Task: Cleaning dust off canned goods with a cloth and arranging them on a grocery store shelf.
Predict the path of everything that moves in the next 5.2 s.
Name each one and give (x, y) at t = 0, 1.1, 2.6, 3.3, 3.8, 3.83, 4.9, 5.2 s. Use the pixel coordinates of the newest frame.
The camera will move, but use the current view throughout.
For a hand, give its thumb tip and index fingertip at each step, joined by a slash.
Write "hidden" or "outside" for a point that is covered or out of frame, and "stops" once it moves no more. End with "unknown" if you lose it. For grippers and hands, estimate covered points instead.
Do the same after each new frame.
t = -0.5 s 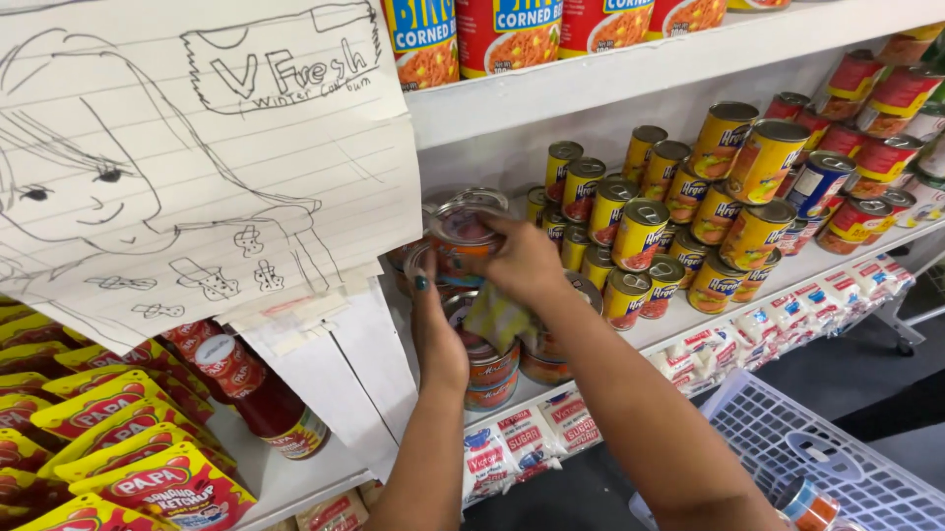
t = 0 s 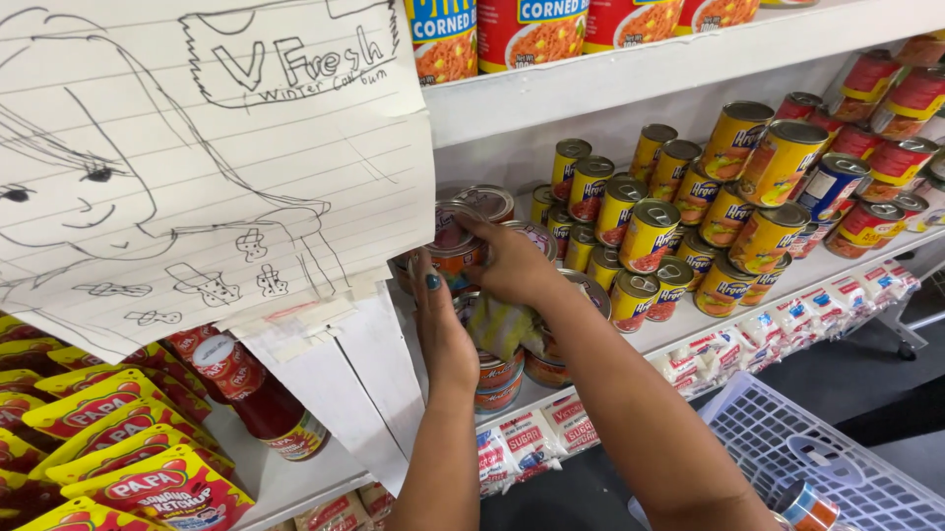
yellow-green cloth: (502, 326) (871, 508) (848, 468) (842, 449) (781, 279) (782, 271) (598, 262) (598, 271)
orange and blue luncheon meat can: (455, 245) hidden hidden (425, 233) stops
orange and blue luncheon meat can: hidden (845, 498) (715, 518) (743, 446) (686, 292) (692, 293) (531, 261) (515, 302)
left hand: (431, 272)/(424, 245) (798, 529)/(816, 491) (642, 503)/(647, 511) (725, 516)/(706, 404) (704, 354)/(626, 284) (711, 368)/(633, 291) (565, 302)/(506, 284) (541, 337)/(473, 311)
right hand: (466, 275)/(460, 224) (893, 500)/(912, 507) outside/(843, 462) (822, 513)/(808, 403) (775, 308)/(723, 220) (782, 327)/(726, 237) (588, 378)/(564, 309) (629, 321)/(593, 283)

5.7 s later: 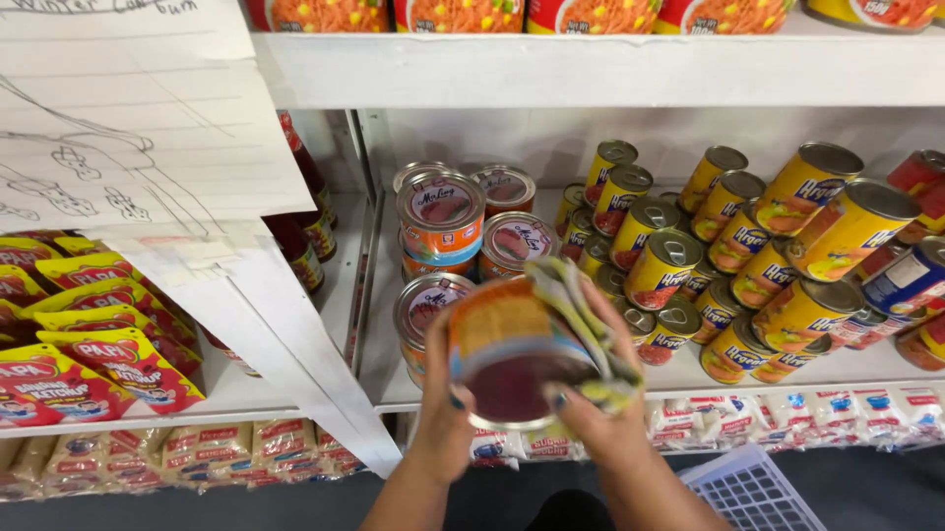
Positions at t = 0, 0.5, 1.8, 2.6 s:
yellow-green cloth: (588, 332) (482, 432) (574, 328) (538, 294)
orange and blue luncheon meat can: (512, 354) (458, 356) (536, 223) (511, 212)
left hand: (473, 400)/(474, 301) (429, 418)/(458, 300) (457, 219)/(386, 158) (454, 228)/(388, 170)
right hand: (547, 395)/(581, 283) (512, 511)/(463, 448) (530, 269)/(564, 182) (506, 244)/(537, 178)

